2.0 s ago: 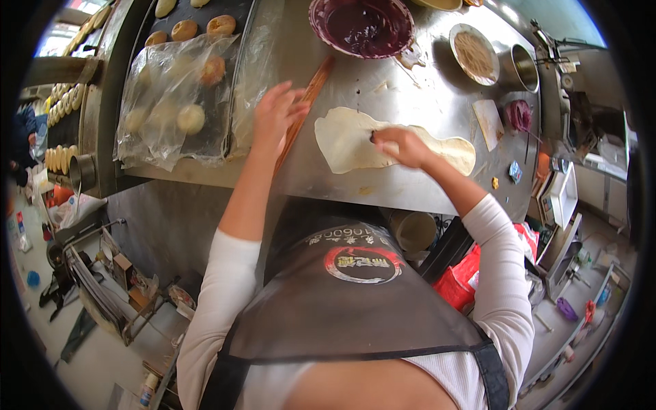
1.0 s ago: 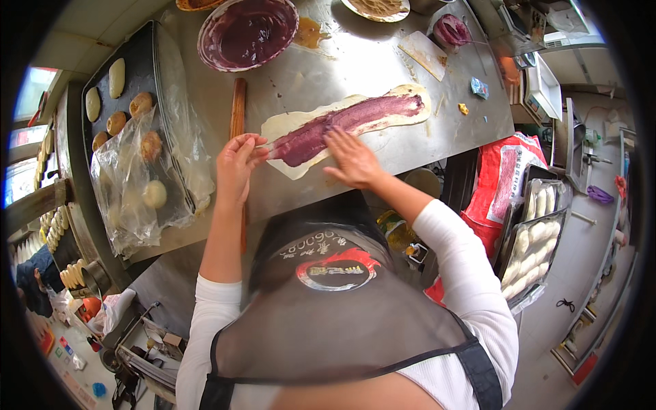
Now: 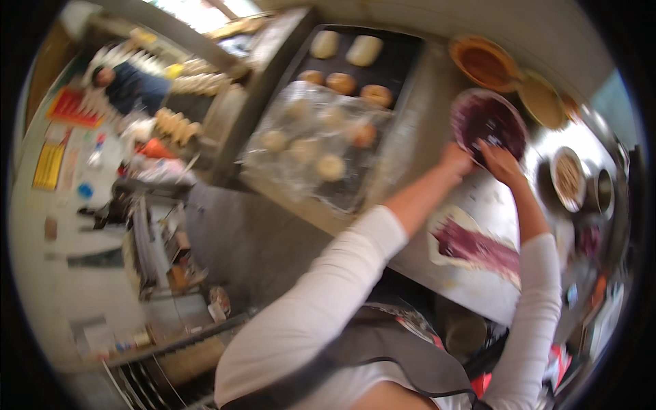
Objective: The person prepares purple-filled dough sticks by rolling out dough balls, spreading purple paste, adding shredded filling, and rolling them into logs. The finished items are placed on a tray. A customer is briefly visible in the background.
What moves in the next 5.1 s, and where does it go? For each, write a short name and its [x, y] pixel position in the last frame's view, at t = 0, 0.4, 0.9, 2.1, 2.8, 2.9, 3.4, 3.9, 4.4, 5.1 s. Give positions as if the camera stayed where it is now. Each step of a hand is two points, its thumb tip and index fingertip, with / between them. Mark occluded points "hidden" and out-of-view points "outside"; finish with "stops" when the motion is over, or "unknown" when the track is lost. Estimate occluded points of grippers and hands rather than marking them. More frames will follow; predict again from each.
left hand: [470, 157]/[471, 155] [477, 145]/[477, 144] [422, 184]/[424, 178] [415, 202]/[420, 200] [407, 203]/[412, 201] [405, 201]/[410, 199] [438, 175]/[440, 174] [465, 142]/[469, 150] [455, 148]/[455, 148] [431, 173]/[435, 169]
right hand: [481, 151]/[482, 149] [504, 196]/[490, 196] [421, 244]/[439, 219] [512, 252]/[532, 253] [421, 247]/[440, 223] [457, 251]/[476, 232] [499, 253]/[514, 241] [491, 149]/[484, 167] [433, 231]/[460, 219] [502, 278]/[523, 272]

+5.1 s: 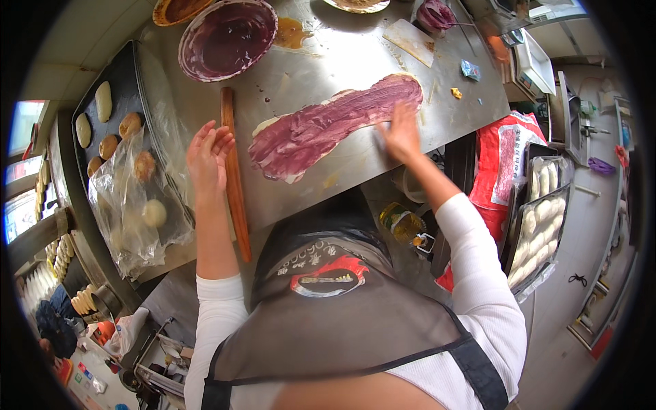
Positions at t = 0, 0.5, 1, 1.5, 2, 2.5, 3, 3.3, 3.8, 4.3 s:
dough sheet with purple filling: [336, 120] [336, 120] [336, 120] [336, 120] [336, 120] [336, 120] [336, 120] [336, 120] [350, 121] [355, 125]
metal spoon: [459, 25] [459, 25] [459, 25] [449, 22] [443, 27] [455, 27] [429, 84] [441, 81] [460, 22] [460, 22]
left hand: [209, 132]/[212, 123] [209, 119]/[214, 114] [211, 81]/[219, 83] [257, 139]/[258, 136] [300, 140]/[301, 137] [313, 140]/[312, 138] [325, 130]/[326, 127] [325, 131]/[325, 128] [398, 77]/[402, 71] [407, 88]/[409, 86]
right hand: [380, 124]/[397, 100] [344, 154]/[347, 127] [295, 97]/[294, 77] [450, 21]/[448, 23] [453, 26]/[443, 30] [472, 31]/[464, 32] [442, 93]/[437, 90] [450, 94]/[449, 88] [451, 39]/[455, 43] [415, 102]/[417, 101]

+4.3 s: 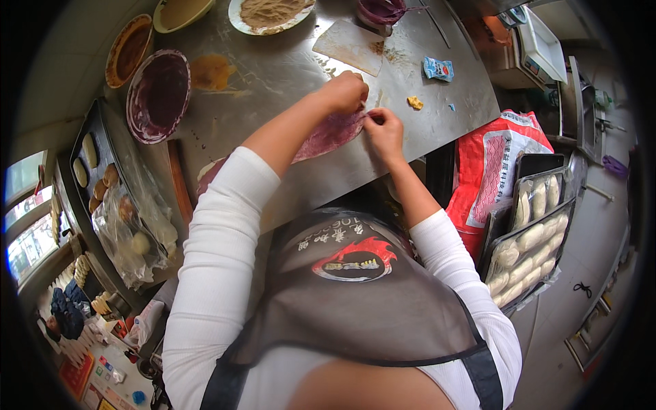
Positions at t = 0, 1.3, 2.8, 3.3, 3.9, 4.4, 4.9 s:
dough sheet with purple filling: [313, 142] [267, 156] [266, 158] [266, 159] [273, 154] [256, 164] [263, 164]
left hand: [356, 102]/[360, 98] [301, 124]/[305, 117] [284, 178]/[287, 163] [266, 209]/[269, 200] [243, 212]/[244, 205] [250, 203]/[221, 168] [238, 208]/[213, 169]
right hand: [368, 117]/[371, 114] [334, 115]/[339, 107] [307, 123]/[323, 99] [311, 141]/[305, 118] [310, 130]/[300, 120] [259, 155]/[253, 132] [277, 155]/[282, 126]

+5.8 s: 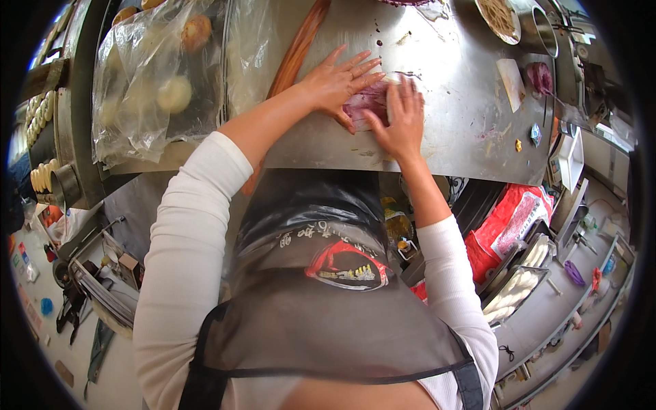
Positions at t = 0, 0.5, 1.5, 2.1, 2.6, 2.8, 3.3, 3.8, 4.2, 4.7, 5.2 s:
dough sheet with purple filling: [375, 101] [352, 101] [322, 99] [325, 98] [329, 94] [329, 99] [333, 100] [329, 102] [329, 103] [322, 113] [330, 99]
small dough scrap: hidden hidden hidden hidden hidden hidden [365, 84] [475, 82] [472, 100] stops
small dough scrap: hidden hidden hidden hidden hidden hidden hidden hidden hidden [307, 130] [347, 118]
left hand: [353, 126]/[379, 70] [321, 83]/[322, 78] [306, 114]/[301, 111] [317, 128]/[312, 125] [308, 115]/[301, 108] [307, 125]/[295, 122] [354, 86]/[350, 79] [330, 128]/[303, 97] [316, 125]/[304, 111] [313, 127]/[307, 121] [352, 124]/[344, 102]
right hand: [382, 113]/[399, 85] [362, 91]/[371, 65] [337, 85]/[331, 79] [356, 82]/[350, 78] [354, 80]/[348, 73] [356, 89]/[351, 76] [363, 87]/[359, 80] [470, 80]/[471, 81] [356, 110]/[346, 94] [322, 116]/[316, 114] [355, 111]/[340, 101]

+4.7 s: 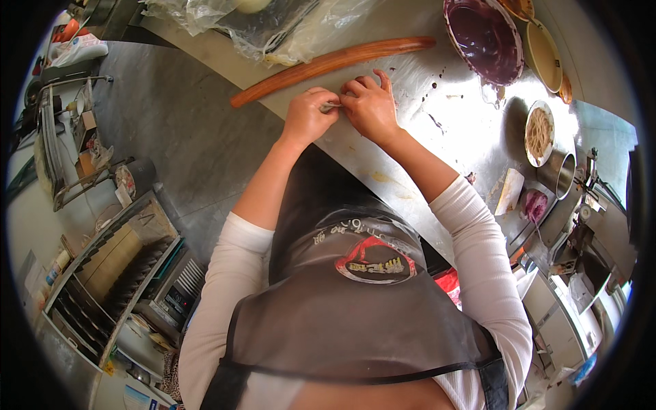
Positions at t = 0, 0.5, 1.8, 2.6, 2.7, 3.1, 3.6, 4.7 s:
dough sheet with purple filling: [348, 102] [368, 93] [370, 99] outside outside outside outside outside
small dough scrap: [328, 106] [369, 118] [473, 142] stops
left hand: [334, 106]/[333, 99] [372, 123]/[380, 102] [348, 99]/[348, 93] outside outside outside outside outside
right hand: [347, 104]/[344, 100] [380, 117]/[374, 101] [394, 100]/[392, 99] [442, 54]/[424, 39] [432, 66]/[421, 54] [404, 108]/[400, 98] [404, 80]/[393, 79] [385, 39]/[383, 33]

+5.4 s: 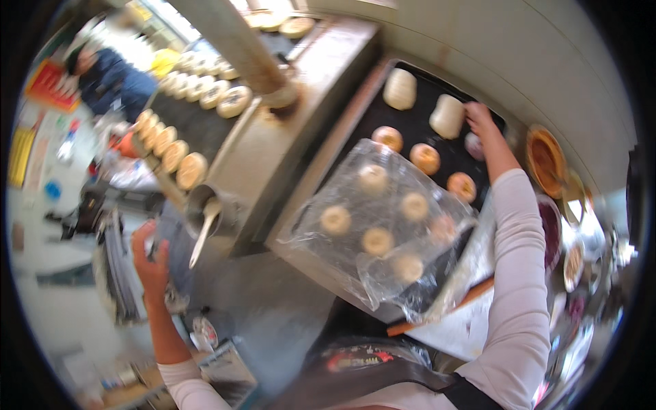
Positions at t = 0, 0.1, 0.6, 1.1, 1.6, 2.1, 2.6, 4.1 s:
oblong white dough piece: [447, 116] [447, 116] [451, 130] [456, 345] [472, 348] [466, 350] [436, 345] [511, 331]
small dough scrap: [530, 304] [530, 304] [530, 304] [530, 304] [530, 304] [557, 323] [553, 328] [553, 328]
left hand: [165, 245]/[154, 229] [183, 298]/[173, 285] [309, 305]/[309, 295] [415, 310]/[456, 309] [457, 344]/[468, 329] [446, 358]/[460, 332] [427, 357]/[431, 333] [487, 300]/[471, 300]
right hand: [462, 105]/[461, 106] [455, 94]/[455, 97] [450, 120]/[452, 114] [474, 318]/[477, 300] [520, 300]/[523, 294] [544, 313]/[546, 309] [494, 299]/[505, 277] [477, 335]/[489, 313]

